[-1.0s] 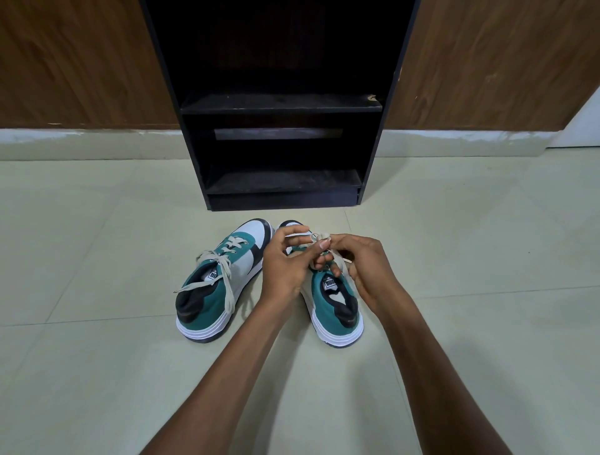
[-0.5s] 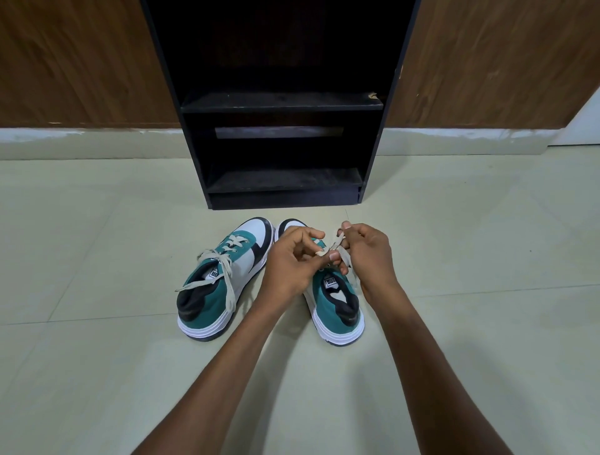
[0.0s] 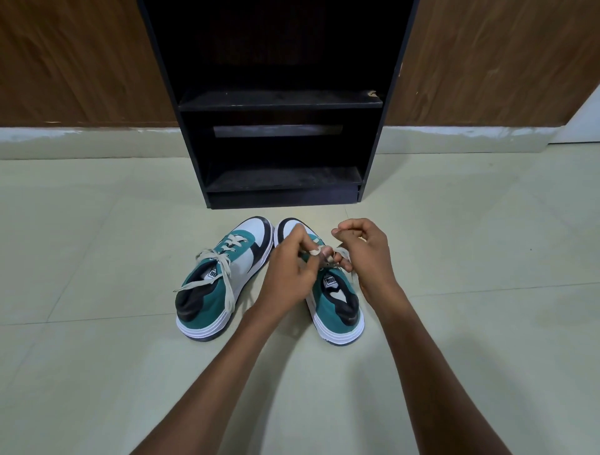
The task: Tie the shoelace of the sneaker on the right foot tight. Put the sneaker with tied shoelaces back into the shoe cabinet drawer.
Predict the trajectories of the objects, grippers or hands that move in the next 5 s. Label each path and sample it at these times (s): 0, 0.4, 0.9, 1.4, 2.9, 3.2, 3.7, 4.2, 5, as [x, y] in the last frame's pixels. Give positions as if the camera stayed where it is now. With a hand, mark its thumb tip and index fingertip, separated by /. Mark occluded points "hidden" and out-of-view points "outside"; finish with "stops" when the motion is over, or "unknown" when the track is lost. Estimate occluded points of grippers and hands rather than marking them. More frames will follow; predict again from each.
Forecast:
teal and white sneaker: [223, 277] [223, 277] [223, 277] [223, 277] [223, 277] [223, 277] [223, 277] [223, 277] [236, 237]
teal and white sneaker: [325, 282] [325, 282] [325, 282] [325, 282] [325, 282] [325, 282] [325, 282] [325, 282] [297, 255]
off-white shoelace: [331, 254] [322, 248] [324, 249] [326, 253] [322, 263] [322, 263] [322, 263] [314, 265] [291, 239]
left hand: [324, 247]/[311, 253] [320, 238]/[303, 243] [297, 242]/[295, 249] [288, 236]/[301, 245] [290, 267]/[292, 283] [289, 267]/[291, 285] [288, 265]/[289, 282] [247, 260]/[235, 258] [264, 302]/[257, 287]
right hand: [336, 231]/[339, 231] [322, 260]/[330, 249] [373, 235]/[364, 245] [373, 227]/[365, 235] [350, 216]/[344, 224] [350, 215]/[345, 226] [350, 215]/[347, 226] [323, 271]/[336, 268] [290, 304]/[294, 288]

